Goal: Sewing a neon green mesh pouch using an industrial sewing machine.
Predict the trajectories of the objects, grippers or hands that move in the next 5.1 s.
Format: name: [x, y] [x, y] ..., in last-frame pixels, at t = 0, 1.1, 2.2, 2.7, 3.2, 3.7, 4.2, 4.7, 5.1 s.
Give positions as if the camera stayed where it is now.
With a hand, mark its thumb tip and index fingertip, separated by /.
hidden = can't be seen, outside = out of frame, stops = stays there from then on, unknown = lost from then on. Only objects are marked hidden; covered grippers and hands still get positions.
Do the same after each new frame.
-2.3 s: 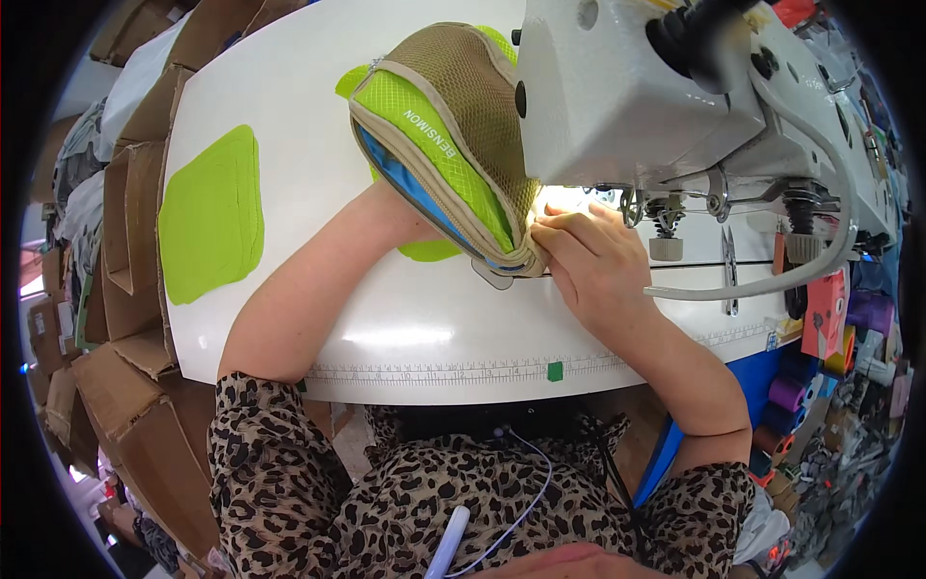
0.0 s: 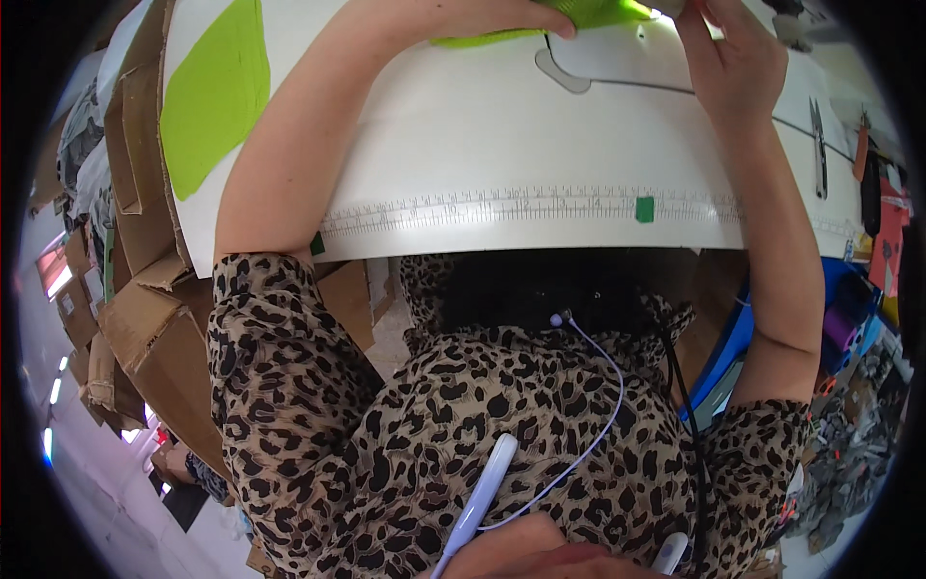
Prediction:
neon green and tan mesh zip pouch: [557, 14] outside outside outside outside outside outside outside outside
left hand: [560, 30]/outside [570, 87]/[595, 46] [565, 44]/[584, 7] [584, 43]/outside [559, 44]/outside [567, 46]/outside [571, 51]/outside [557, 41]/outside [565, 58]/outside
right hand: [676, 0]/outside [640, 62]/[626, 35] [657, 73]/[642, 45] [650, 68]/[635, 36] [627, 71]/[616, 33] [641, 77]/[626, 48] [655, 70]/[637, 45] [637, 72]/[627, 40] [634, 87]/[625, 50]

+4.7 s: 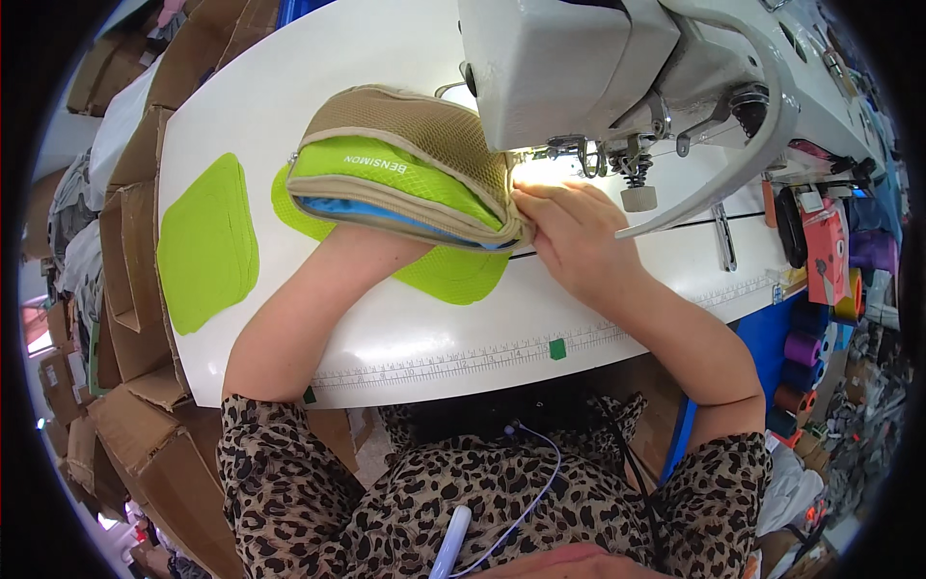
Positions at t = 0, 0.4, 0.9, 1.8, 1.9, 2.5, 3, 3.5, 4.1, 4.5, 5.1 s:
neon green and tan mesh zip pouch: [405, 166] [404, 168] [404, 170] [412, 175] [410, 172] [405, 196] [423, 201] [423, 199] [422, 205] [416, 205] [426, 176]
left hand: [471, 208]/[472, 158] [476, 226]/[471, 152] [449, 199]/[436, 157] unknown
right hand: [533, 222]/[521, 198] [535, 233]/[522, 206] [536, 227]/[523, 207] [543, 219]/[530, 199] [537, 222]/[525, 197] [530, 240]/[518, 212] [549, 229]/[533, 205] [550, 221]/[532, 191] [542, 228]/[526, 197] [530, 224]/[517, 193] [528, 195]/[537, 172]

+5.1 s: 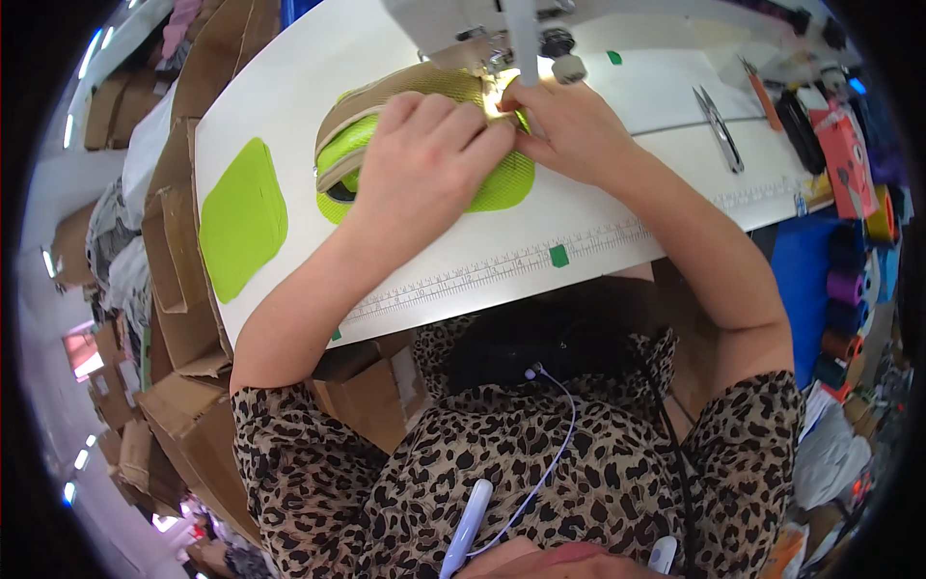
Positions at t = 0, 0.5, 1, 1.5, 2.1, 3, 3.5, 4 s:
neon green and tan mesh zip pouch: [405, 127] [409, 120] [408, 121] [399, 121] [403, 136] [404, 153] stops
left hand: [479, 148]/[495, 135] [470, 120]/[496, 107] [463, 140]/[467, 122] [484, 144]/[480, 142] [489, 181]/[493, 169] [494, 206]/[510, 178] [498, 200]/[511, 176] [499, 195]/[512, 176]
right hand: [512, 132]/[515, 109] [498, 123]/[499, 97] [492, 121]/[490, 104] [502, 142]/[509, 135] [538, 205]/[528, 179] [544, 220]/[541, 202] [542, 212]/[531, 198] [549, 211]/[544, 201]

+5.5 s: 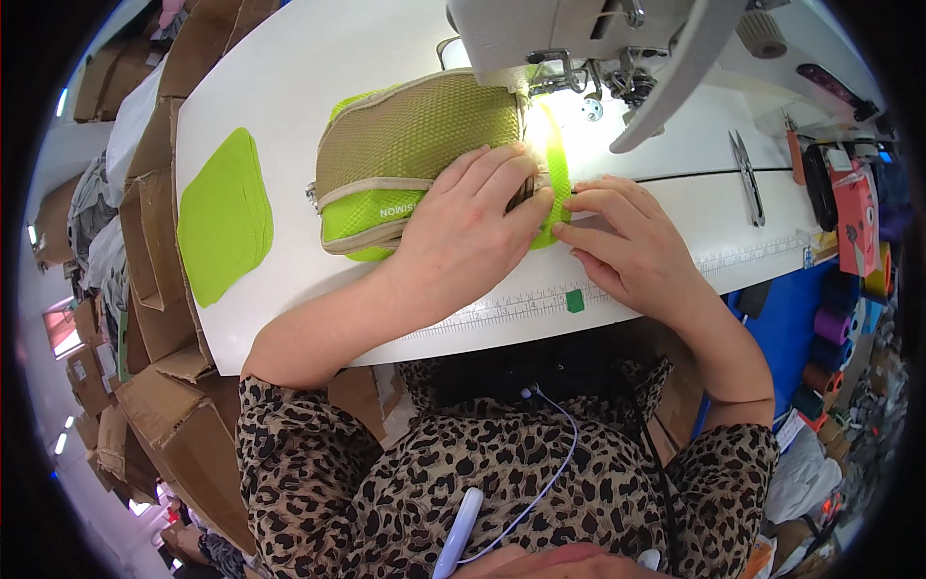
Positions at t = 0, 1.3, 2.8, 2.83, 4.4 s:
left hand: [528, 225]/[549, 195] [514, 247]/[548, 205] [525, 226]/[526, 172] [526, 217]/[525, 160] [535, 175]/[520, 130]
right hand: [583, 253]/[567, 231] [623, 150]/[600, 147] [593, 201]/[553, 189] [594, 202]/[553, 189] [583, 173]/[566, 160]

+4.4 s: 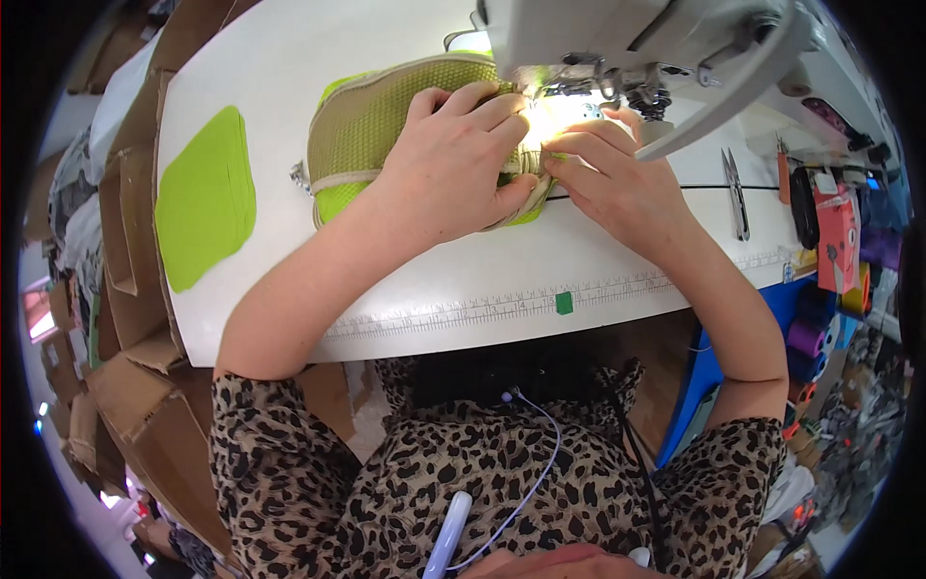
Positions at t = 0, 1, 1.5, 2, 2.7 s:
left hand: [527, 177]/[515, 131] [517, 208]/[519, 162] [515, 204]/[518, 160] [514, 206]/[520, 167] [515, 198]/[519, 159]
right hand: [573, 178]/[558, 164] [557, 201]/[554, 190] stops

